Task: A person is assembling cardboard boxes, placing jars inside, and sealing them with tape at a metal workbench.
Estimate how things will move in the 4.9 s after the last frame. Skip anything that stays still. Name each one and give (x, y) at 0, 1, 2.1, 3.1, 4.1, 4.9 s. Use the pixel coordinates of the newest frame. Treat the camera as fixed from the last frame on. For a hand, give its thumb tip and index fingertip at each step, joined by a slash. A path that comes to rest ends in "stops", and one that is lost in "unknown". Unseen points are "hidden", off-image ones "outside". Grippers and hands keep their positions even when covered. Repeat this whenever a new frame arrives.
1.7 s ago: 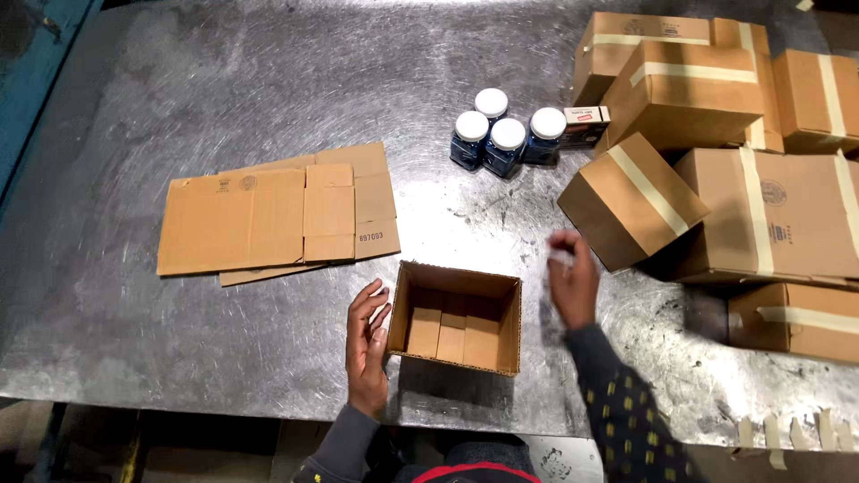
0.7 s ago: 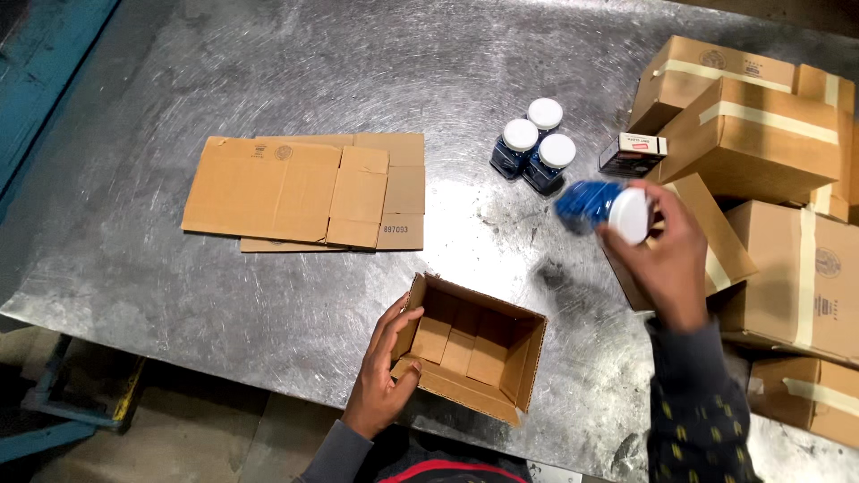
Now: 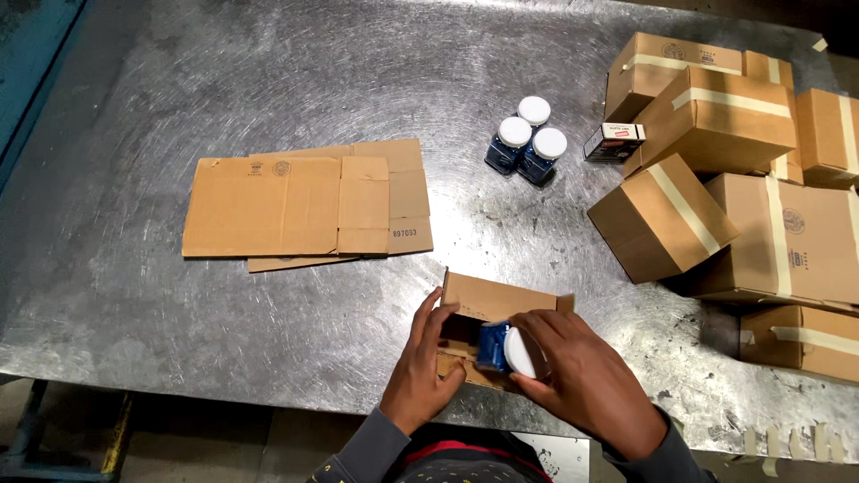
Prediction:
blue jar with white lid: (510, 349) (466, 334) (463, 318) (467, 324) hidden hidden
blue jar with white lid: (542, 156) (542, 156) (550, 173) (508, 334) hidden hidden
left hand: (458, 363)/(457, 306) (457, 343)/(469, 273) (476, 335)/(457, 261) (481, 343)/(473, 272) (474, 319)/(448, 252) (476, 315)/(482, 274)
right hand: (515, 383)/(510, 325) (471, 350)/(457, 304) (546, 177)/(571, 151) (511, 347)/(506, 309) (519, 333)/(572, 278) (540, 323)/(531, 295)

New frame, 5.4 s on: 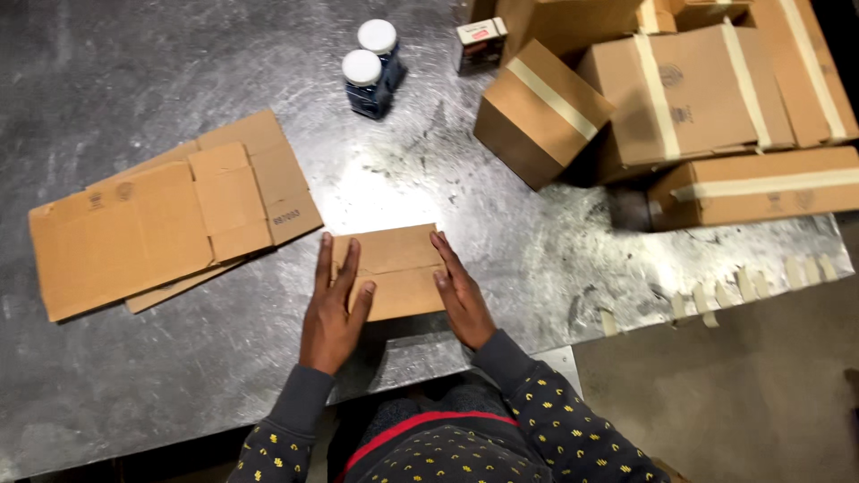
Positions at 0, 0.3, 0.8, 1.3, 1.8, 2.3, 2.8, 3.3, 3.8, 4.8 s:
small cardboard box: (387, 272) (392, 274) (401, 273) (403, 279) (410, 272) (402, 273) (393, 276) (388, 278) stops
strip of masking tape: (608, 323) (608, 323) (608, 323) (608, 323) (620, 342) (665, 345) (418, 306) (370, 286) (364, 283) (370, 277)
left hand: (374, 288)/(360, 242) (377, 286)/(361, 243) (379, 278)/(364, 236) (377, 285)/(364, 243) (380, 275)/(370, 237) (378, 281)/(366, 242) (369, 285)/(360, 251) (356, 282)/(354, 265) (324, 278)/(321, 275) (325, 276)/(329, 268)
right hand: (441, 273)/(432, 238) (474, 330)/(472, 300) (566, 361)/(565, 351) (584, 324)/(585, 314) (618, 342)/(611, 347) (666, 326)/(661, 330) (436, 287)/(444, 284) (391, 277)/(398, 278) (391, 274)/(404, 276) (384, 268)/(403, 271)

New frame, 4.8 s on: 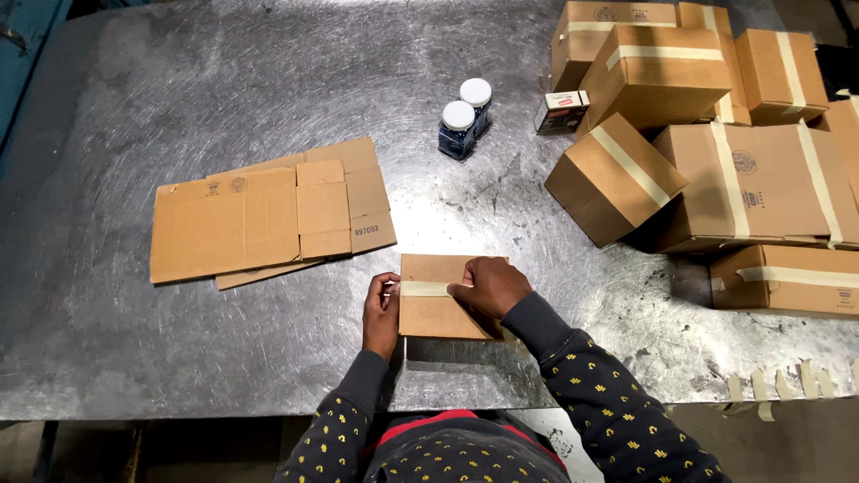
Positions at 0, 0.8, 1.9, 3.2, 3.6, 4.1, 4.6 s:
small cardboard box: (452, 297) (455, 296) (452, 291) (662, 290) (671, 268) (677, 271) (677, 271)
strip of masking tape: (443, 290) (465, 292) (456, 288) (670, 284) (678, 263) stops
left hand: (394, 284)/(398, 278) (446, 311)/(443, 272) (428, 304)/(413, 261) (681, 345)/(664, 277) (704, 307)/(693, 252) (552, 297)/(544, 267) (236, 275)/(219, 265)
right hand: (453, 286)/(470, 291) (515, 291)/(528, 296) (509, 307)/(512, 279) (718, 307)/(737, 288) (728, 284)/(757, 266) (628, 267)/(644, 248) (373, 253)/(387, 225)

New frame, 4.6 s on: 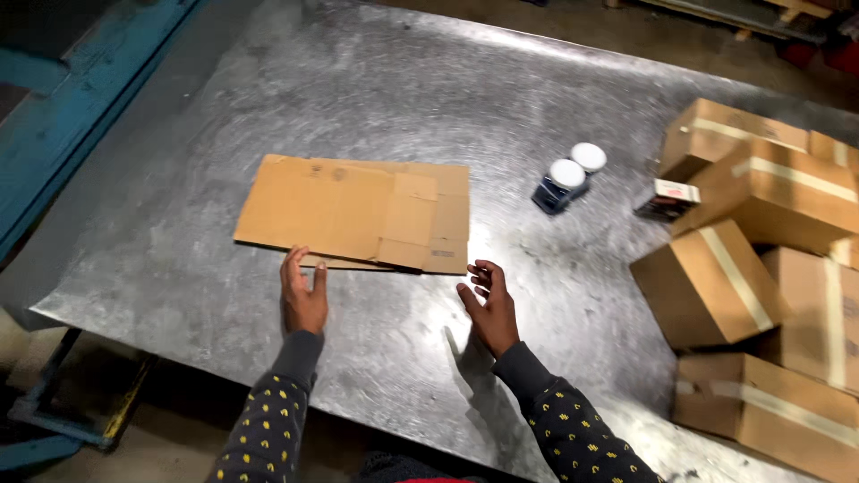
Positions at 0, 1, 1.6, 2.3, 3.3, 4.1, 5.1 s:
long cardboard box: (338, 212) (353, 210) (535, 359) (560, 376) (532, 348) (526, 341) (539, 355)
left hand: (319, 262)/(307, 248) (259, 226)/(243, 198) (450, 298)/(449, 292) (537, 404)/(538, 382) (536, 370)/(544, 346) (526, 358)/(532, 335) (535, 371)/(541, 349)
right hand: (459, 286)/(478, 262) (443, 235)/(443, 219) (665, 410)/(673, 413) (644, 446)/(695, 401) outside/(724, 482) outside outside

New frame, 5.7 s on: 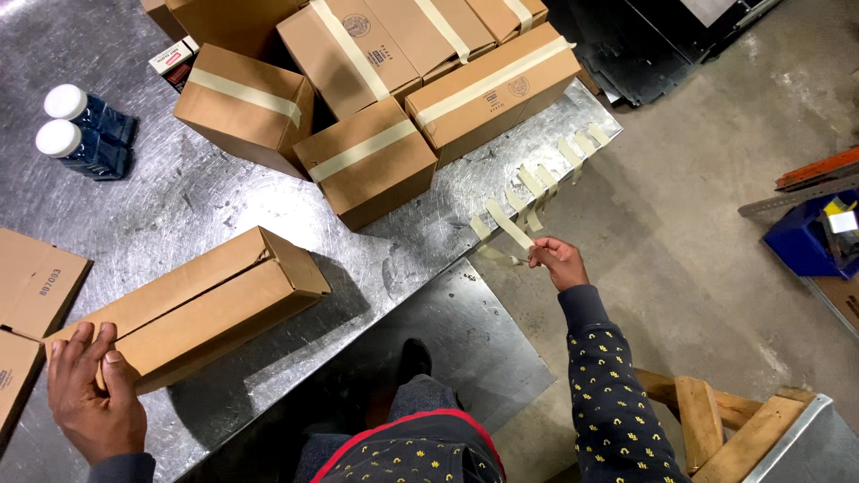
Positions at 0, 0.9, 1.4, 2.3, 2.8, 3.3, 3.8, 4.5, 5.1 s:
long strip of masking tape: (517, 233) (513, 254) (537, 221) (80, 352) (114, 346) (138, 331) (134, 333) (147, 330) (155, 317)
left hand: (110, 356)/(107, 330) (108, 358)/(107, 330) (114, 360)/(111, 333) (118, 359)/(104, 338) (64, 369)/(71, 364) (57, 367)/(59, 379) (56, 372)/(50, 388) (53, 374)/(37, 381) (105, 353)/(90, 324)
right hand: (529, 248)/(529, 247) (520, 280)/(519, 264) (553, 225)/(546, 229) (136, 324)/(152, 328) (167, 319)/(183, 322) (194, 306)/(211, 304) (182, 313)/(199, 315) (183, 317)/(202, 316) (217, 282)/(238, 283)

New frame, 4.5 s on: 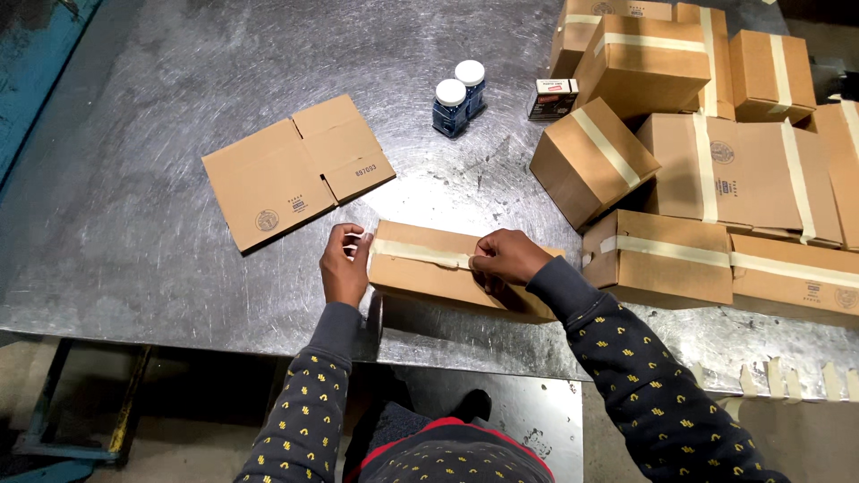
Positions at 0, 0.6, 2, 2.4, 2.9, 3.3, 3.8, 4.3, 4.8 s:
left hand: (372, 239)/(361, 235) (421, 254)/(427, 229) (429, 269)/(429, 234) (430, 268)/(434, 234) (446, 288)/(446, 249) (410, 269)/(398, 231) (383, 260)/(371, 241) (378, 252)/(382, 243) (372, 255)/(377, 243)
right hand: (470, 267)/(479, 276) (507, 261)/(513, 271) (542, 272)/(552, 280) (538, 270)/(545, 244) (466, 297)/(474, 257) (442, 294)/(448, 256) (469, 288)/(491, 255) (515, 284)/(553, 257) (536, 289)/(550, 276)

